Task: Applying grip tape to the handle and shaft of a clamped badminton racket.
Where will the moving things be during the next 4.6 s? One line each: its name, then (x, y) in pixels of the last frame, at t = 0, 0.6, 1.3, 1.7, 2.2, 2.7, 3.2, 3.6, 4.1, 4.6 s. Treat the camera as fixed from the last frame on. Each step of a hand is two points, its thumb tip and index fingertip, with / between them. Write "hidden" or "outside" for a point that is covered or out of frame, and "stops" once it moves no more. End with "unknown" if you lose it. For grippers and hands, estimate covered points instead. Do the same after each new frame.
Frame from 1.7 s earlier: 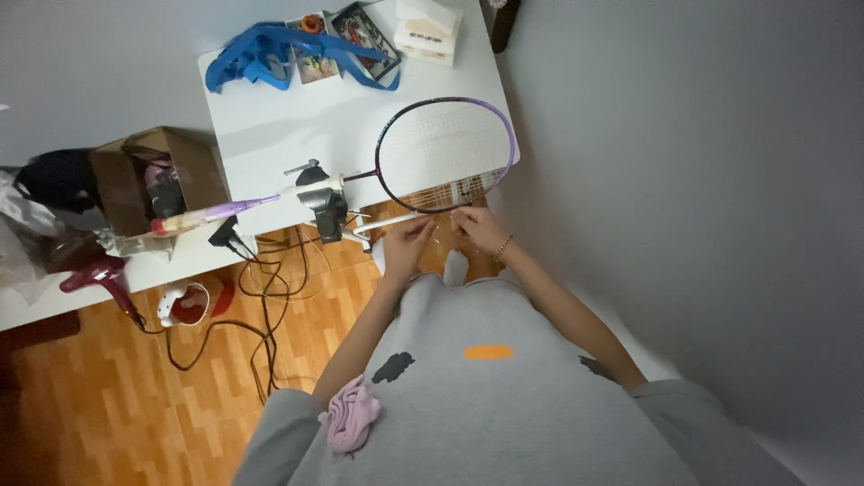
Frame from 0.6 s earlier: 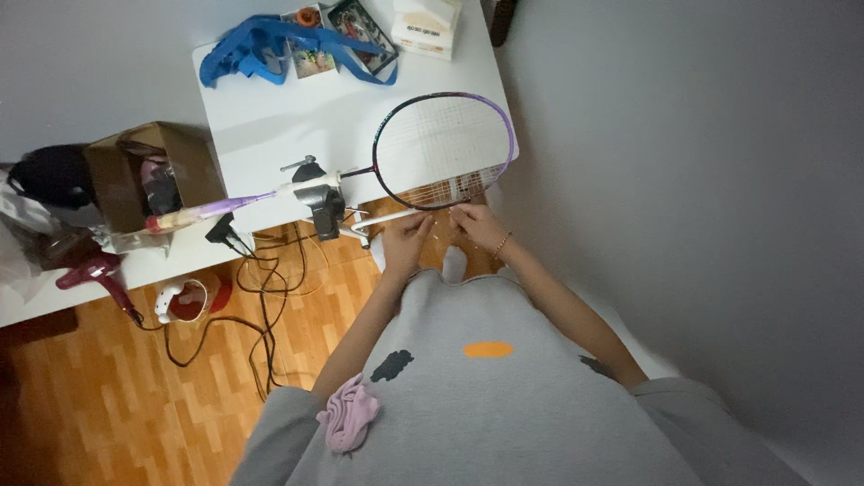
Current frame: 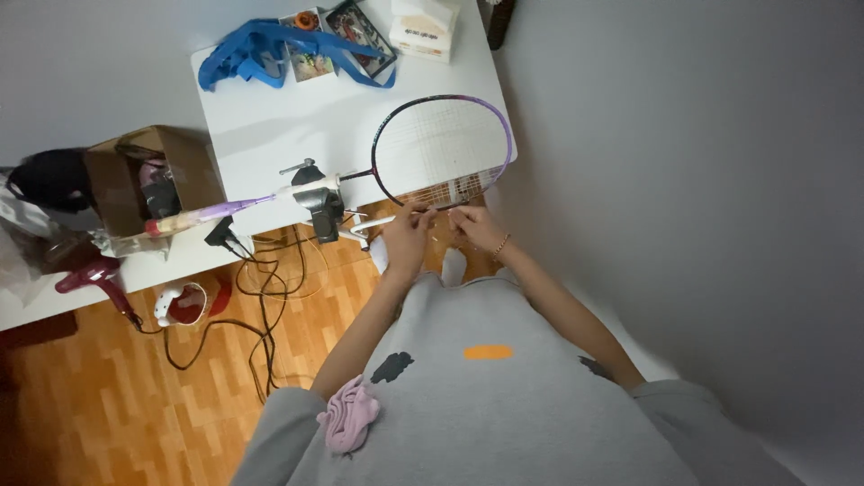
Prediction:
thin white racket string: (440, 219) (401, 196) (439, 155) (436, 144) stops
left hand: (430, 212)/(427, 207) (400, 189)/(395, 188) (435, 153)/(437, 154) (427, 142)/(433, 141) (432, 137)/(436, 138) (424, 138)/(433, 133) (425, 137)/(431, 136) (435, 135)/(435, 139) stops
right hand: (451, 211)/(454, 228) (500, 203)/(496, 205) (442, 161)/(441, 159) (438, 157)/(442, 156) (436, 149)/(441, 149) (444, 152)/(447, 155) (442, 151)/(446, 153) (443, 148)/(448, 150) (446, 153)/(449, 153) (444, 142)/(448, 146)

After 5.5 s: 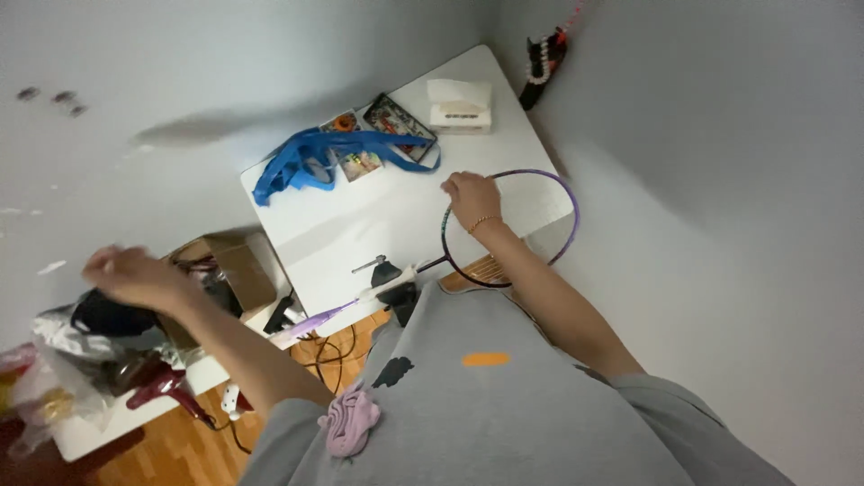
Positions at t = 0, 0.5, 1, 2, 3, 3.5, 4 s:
thin white racket string: (277, 223) (349, 219) (306, 207) (455, 189) stops
left hand: (107, 256)/(115, 251) (330, 201)/(339, 199) (153, 192)/(132, 204) (445, 187)/(450, 189) (459, 187)/(459, 194) (454, 184)/(456, 191) (452, 185)/(458, 192)
right hand: (448, 183)/(454, 190) (374, 261)/(361, 244) (446, 201)/(459, 205) (456, 182)/(468, 186) (468, 160)/(470, 173) (461, 164)/(464, 174) (461, 163)/(465, 175)

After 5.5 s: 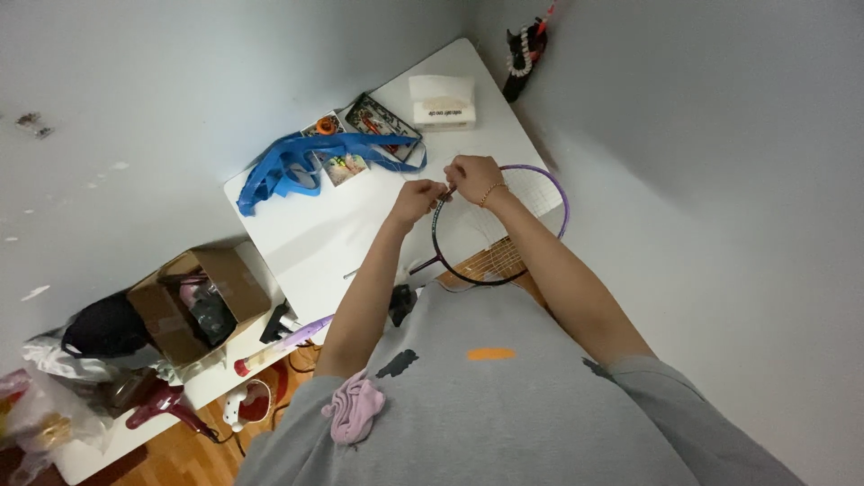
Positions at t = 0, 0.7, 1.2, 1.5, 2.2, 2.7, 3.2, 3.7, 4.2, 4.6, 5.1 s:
thin white racket string: (448, 186) (447, 186) (448, 186) (451, 187) (449, 193) (426, 236) (435, 273) (438, 274) (442, 274) (439, 275) (430, 281)
left hand: (443, 186)/(447, 195) (442, 184)/(448, 194) (446, 189)/(449, 198) (452, 198)/(452, 190) (449, 199)/(449, 194) (425, 236)/(424, 235) (435, 281)/(440, 278) (434, 285)/(438, 276) (442, 280)/(444, 268) (439, 284)/(444, 274) (424, 285)/(431, 285)
right hand: (447, 168)/(451, 177) (446, 169)/(452, 178) (445, 170)/(451, 177) (447, 171)/(456, 183) (450, 167)/(457, 174) (439, 227)/(430, 212) (436, 270)/(434, 267) (439, 257)/(440, 255) (436, 259)/(443, 257) (438, 263)/(440, 261) (433, 267)/(431, 264)

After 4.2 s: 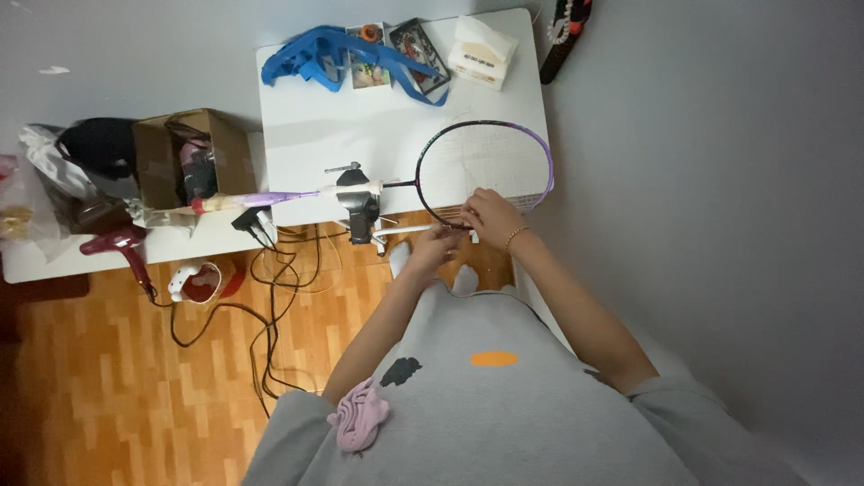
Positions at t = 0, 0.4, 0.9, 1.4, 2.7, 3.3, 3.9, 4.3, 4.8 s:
thin white racket string: (460, 231) (457, 231) (448, 234) (444, 251) (470, 248) (452, 240) (450, 232) stops
left hand: (456, 237)/(462, 226) (452, 240)/(460, 231) (439, 235)/(446, 238) (331, 193)/(338, 204) (453, 237)/(461, 241) (448, 246)/(453, 244) (437, 238)/(443, 234) (427, 231)/(428, 231) (427, 238)/(430, 227)
right hand: (462, 214)/(469, 215) (462, 219)/(464, 217) (459, 222)/(456, 217) (471, 273)/(468, 270) (502, 280)/(504, 280) (453, 233)/(445, 236) (465, 213)/(458, 222) (463, 211)/(463, 227) (459, 215)/(461, 233)

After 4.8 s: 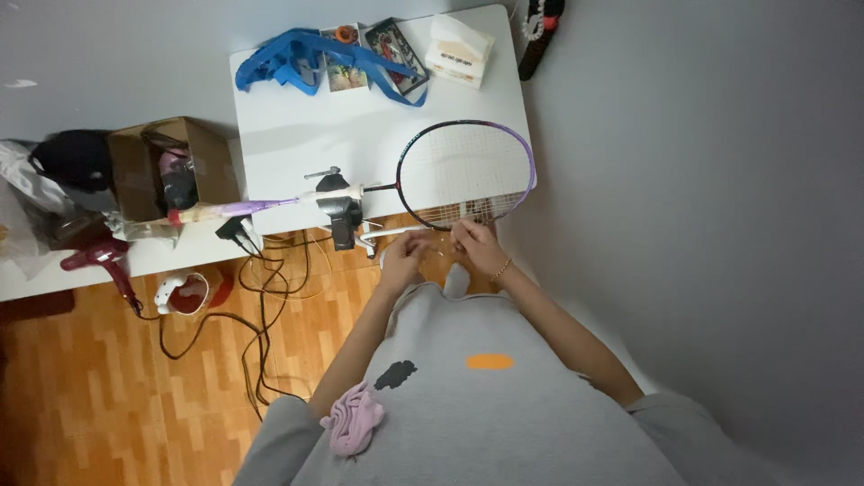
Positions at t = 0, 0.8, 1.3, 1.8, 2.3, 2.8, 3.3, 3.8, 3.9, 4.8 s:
left hand: (422, 247)/(425, 236) (429, 237)/(432, 233) (428, 236)/(431, 234) (430, 238)/(433, 236) (431, 236)/(436, 235) (429, 237)/(436, 236) (431, 234)/(438, 233) (433, 233)/(441, 233) (432, 232)/(440, 231) (437, 224)/(440, 226)

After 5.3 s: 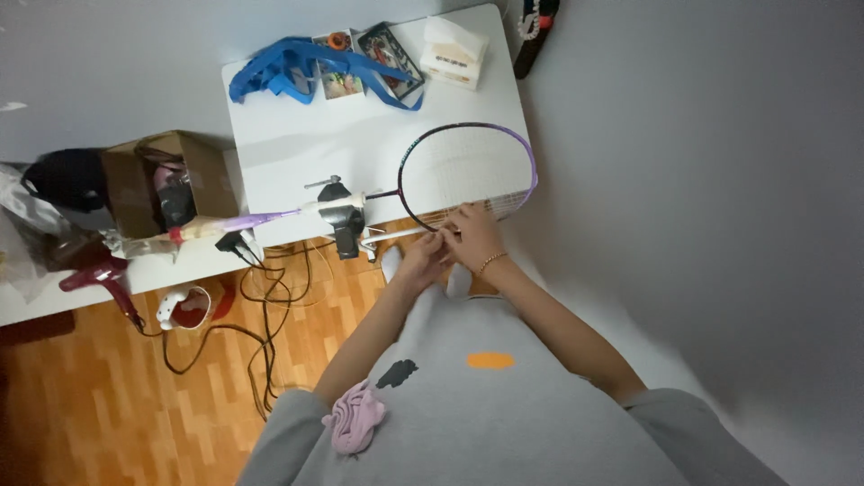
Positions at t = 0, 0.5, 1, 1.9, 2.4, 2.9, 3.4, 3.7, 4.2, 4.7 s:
thin white racket string: (443, 235) (450, 214) (458, 206) (456, 209) (455, 211) (464, 193) (463, 185) stops
left hand: (440, 232)/(450, 231) (436, 218)/(428, 199) (456, 214)/(455, 206) (456, 218)/(462, 213) (452, 219)/(456, 216) (450, 192)/(455, 184) (443, 186)/(457, 169) (442, 185)/(458, 170) (443, 186)/(456, 174) (457, 172)/(462, 170)
right hand: (443, 233)/(449, 226) (465, 203)/(463, 204) (462, 199)/(457, 196) (458, 212)/(451, 205) (455, 213)/(446, 208) (464, 204)/(468, 199) (472, 187)/(479, 192) stops

